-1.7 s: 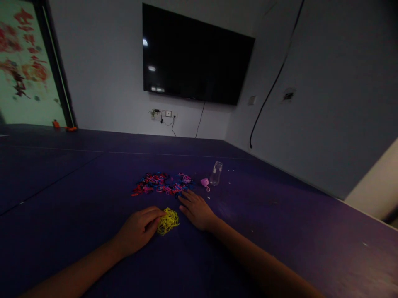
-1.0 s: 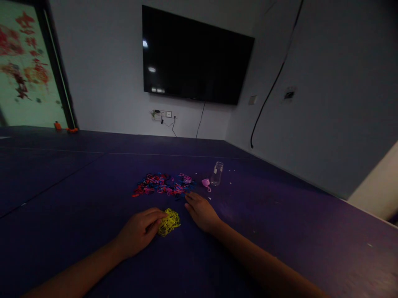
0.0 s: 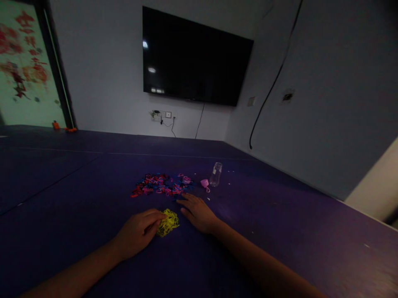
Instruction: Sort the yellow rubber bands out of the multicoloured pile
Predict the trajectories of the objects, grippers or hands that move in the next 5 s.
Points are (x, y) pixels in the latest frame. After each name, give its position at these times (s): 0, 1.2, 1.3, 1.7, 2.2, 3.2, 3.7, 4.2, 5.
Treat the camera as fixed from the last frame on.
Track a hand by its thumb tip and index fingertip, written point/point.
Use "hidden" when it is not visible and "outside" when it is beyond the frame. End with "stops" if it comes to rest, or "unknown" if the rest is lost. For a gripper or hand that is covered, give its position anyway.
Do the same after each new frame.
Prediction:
small bunch of blue rubber bands: hidden (177, 196) (177, 198) (178, 197) (188, 196) (199, 202) (203, 207) (203, 209) (206, 219)
right hand: (181, 210)/(176, 201) (182, 209)/(177, 200) (182, 209)/(176, 201) (182, 206)/(177, 201) (190, 197)/(184, 204) (206, 182)/(197, 197) (209, 184)/(200, 200) (204, 188)/(196, 200) (196, 194)/(190, 192)

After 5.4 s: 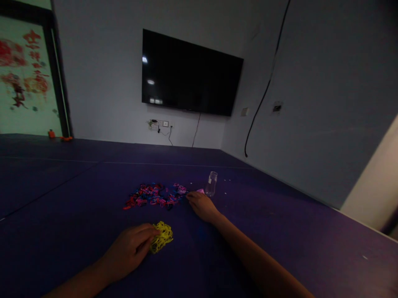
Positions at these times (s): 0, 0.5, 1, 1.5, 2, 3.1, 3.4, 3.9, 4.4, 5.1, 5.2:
small bunch of blue rubber bands: hidden (185, 197) (186, 199) (186, 199) (188, 199) (201, 231) stops
right hand: (190, 202)/(184, 199) (187, 204)/(182, 200) (188, 203)/(184, 202) (188, 202)/(185, 205) (189, 203)/(186, 207) (192, 213)/(197, 219) (186, 200)/(183, 207) (185, 205)/(178, 205) stops

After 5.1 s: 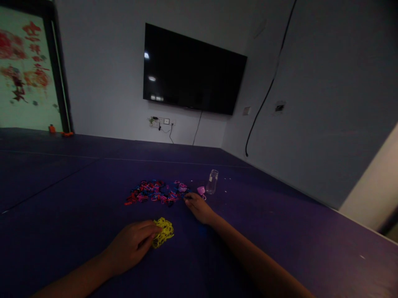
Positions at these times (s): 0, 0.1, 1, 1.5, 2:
blue rubber band: (185, 199) (185, 199) (185, 198) (194, 204) (195, 212)
right hand: (186, 201)/(181, 201) (186, 201)/(181, 203) (187, 199)/(182, 201) (192, 197)/(200, 214) (195, 190)/(193, 208)

